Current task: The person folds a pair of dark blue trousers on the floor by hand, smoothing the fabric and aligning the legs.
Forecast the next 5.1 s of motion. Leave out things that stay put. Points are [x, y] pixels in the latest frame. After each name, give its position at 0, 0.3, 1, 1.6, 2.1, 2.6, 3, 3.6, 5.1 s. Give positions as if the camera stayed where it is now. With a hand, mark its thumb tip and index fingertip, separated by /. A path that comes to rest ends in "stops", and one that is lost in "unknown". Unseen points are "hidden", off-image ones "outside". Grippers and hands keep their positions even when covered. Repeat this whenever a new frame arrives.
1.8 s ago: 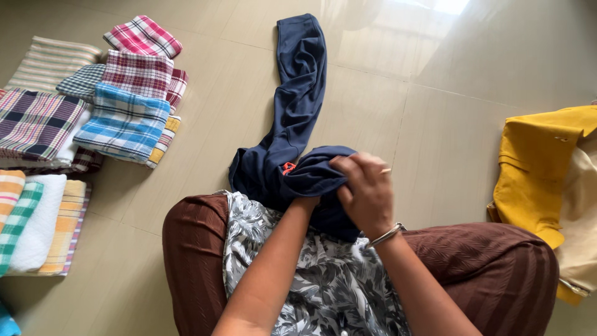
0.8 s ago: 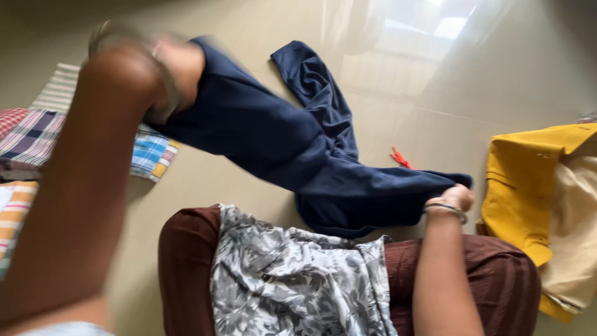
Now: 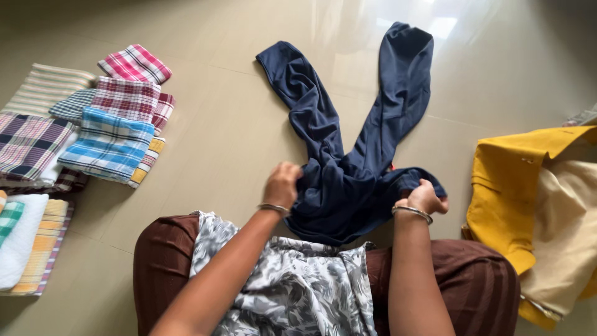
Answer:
dark blue trousers: [345, 177] [346, 181] [304, 171] [330, 167] [329, 181] [325, 178] [327, 178] [332, 174] [333, 176]
left hand: [293, 176]/[301, 170] [285, 209]/[300, 196] [244, 158]/[246, 164] [206, 162]/[196, 152] [239, 167]/[228, 159] [230, 175]/[230, 155] [224, 165]/[235, 163] [227, 163]/[224, 162] [242, 169]/[239, 173]
right hand: [423, 185]/[437, 198] [435, 180]/[438, 166] [351, 228]/[337, 195] [499, 175]/[506, 179] [405, 221]/[416, 200] [352, 247]/[346, 218] [359, 208]/[354, 203] [462, 168]/[465, 161] [477, 174]/[494, 171]

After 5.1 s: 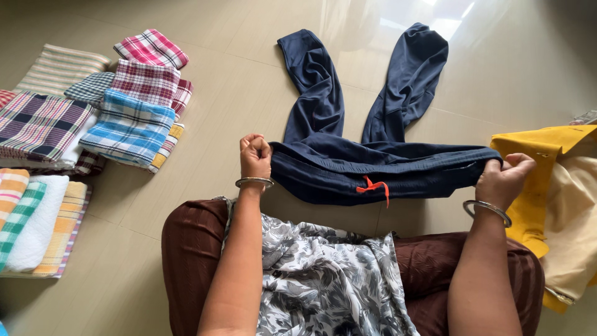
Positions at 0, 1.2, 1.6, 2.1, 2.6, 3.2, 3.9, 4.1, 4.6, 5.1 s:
dark blue trousers: [359, 159] [360, 149] [363, 151] [348, 128] outside [337, 101] stops
left hand: [269, 150]/[267, 154] [273, 156]/[266, 119] [280, 164]/[270, 117] [231, 102]/[243, 82] outside [251, 146]/[252, 135] [241, 136]/[241, 129] [241, 140]/[247, 139] [242, 134]/[249, 120] [240, 140]/[247, 130]
right hand: [496, 160]/[512, 157] [437, 180]/[462, 136] [455, 193]/[478, 142] [475, 106]/[465, 88] outside [421, 170]/[422, 153] [447, 138]/[451, 134] [448, 136]/[453, 132] [440, 141]/[432, 130] [438, 146]/[440, 131]

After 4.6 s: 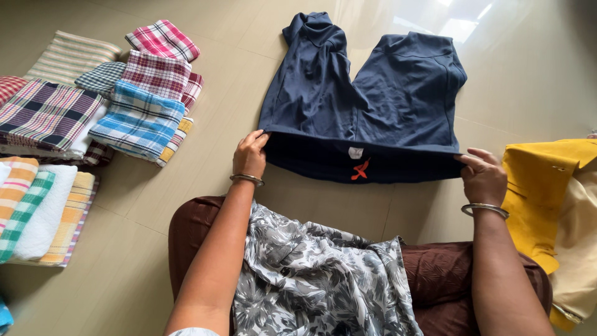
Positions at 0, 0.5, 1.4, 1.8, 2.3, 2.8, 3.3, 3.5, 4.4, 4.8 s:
dark blue trousers: [359, 114] [358, 115] [357, 124] [359, 127] [360, 133] [357, 133] [364, 129] stops
left hand: [259, 147]/[267, 134] [256, 153]/[264, 143] [260, 158]/[251, 167] [267, 171]/[259, 172] [265, 173]/[258, 177] [255, 173]/[248, 174] [358, 172]/[349, 163] [360, 175]/[352, 164] [359, 170]/[352, 164] [361, 177]/[361, 170]
right hand: [465, 168]/[458, 156] [462, 172]/[465, 157] [464, 182]/[466, 188] [436, 199]/[456, 208] [439, 206]/[455, 212] [435, 210]/[452, 213] [369, 172]/[377, 162] [368, 172]/[371, 166] [363, 178]/[366, 159] [359, 182]/[366, 159]

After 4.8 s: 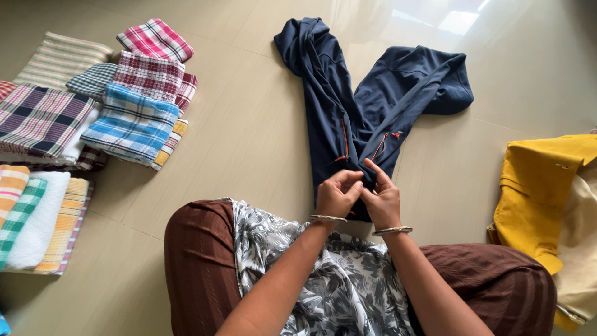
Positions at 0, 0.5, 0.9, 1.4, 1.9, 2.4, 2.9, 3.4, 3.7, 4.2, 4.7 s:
dark blue trousers: [364, 129] [362, 141] [387, 167] [437, 188] [440, 182] [450, 181] [452, 174] [457, 173] [458, 175] [469, 174] [489, 179]
left hand: [360, 182]/[361, 174] [347, 194]/[364, 178] [380, 227]/[372, 212] [372, 212]/[375, 205] [397, 209]/[399, 199] [411, 178]/[409, 171] [421, 152]/[421, 147] [441, 180]/[439, 173] [441, 187]/[439, 181] [455, 163]/[463, 164] [485, 151]/[488, 150]
right hand: [359, 186]/[367, 161] [372, 203]/[361, 191] [471, 200]/[459, 183] [585, 241]/[589, 215] [579, 239]/outside [578, 241]/[596, 226] [582, 245]/outside [583, 250]/outside [584, 252]/outside outside outside

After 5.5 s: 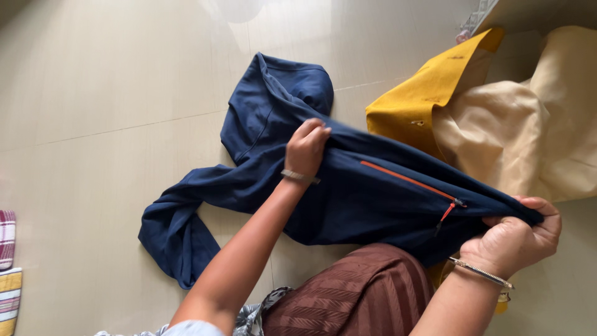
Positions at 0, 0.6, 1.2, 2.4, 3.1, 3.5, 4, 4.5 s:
dark blue trousers: [336, 173] [303, 224] [253, 249] [134, 323] [161, 295] [181, 287] [239, 250] [233, 254]
left hand: [327, 130]/[324, 132] [269, 246]/[268, 242] [198, 249]/[192, 243] [208, 287]/[210, 278] [195, 303]/[187, 291] outside outside/[201, 327] outside/[17, 334]
right hand: [501, 223]/[524, 201] [496, 226]/[518, 211] [432, 227]/[427, 205] [202, 321]/[181, 283] [235, 249]/[224, 239] [278, 216]/[267, 205] [327, 166]/[315, 154] [404, 157]/[396, 142]

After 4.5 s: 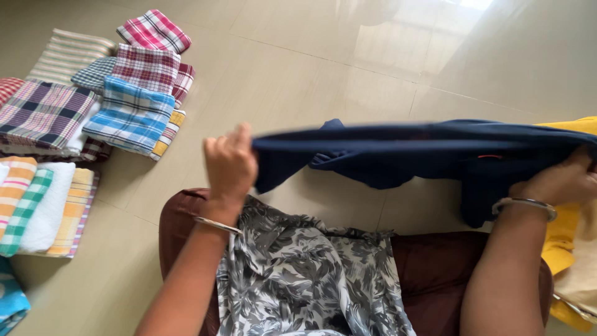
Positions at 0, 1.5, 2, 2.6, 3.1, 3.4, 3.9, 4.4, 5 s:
dark blue trousers: [420, 149] [465, 163] [464, 165] [444, 174] [440, 175] [439, 173] [437, 169] stops
left hand: [241, 141]/[245, 127] [266, 63]/[270, 65] [283, 82]/[283, 83] [292, 135]/[293, 133] [292, 140]/[294, 138] [279, 140]/[282, 134] [281, 147]/[278, 142] [250, 147]/[249, 143] [320, 220]/[324, 209]
right hand: [588, 144]/[583, 132] [585, 172]/[564, 156] [574, 172]/[554, 158] [567, 171]/[550, 158] [565, 165]/[549, 152] [561, 165]/[548, 152] [557, 163]/[546, 151] [556, 162]/[547, 150] [579, 155]/[589, 144]

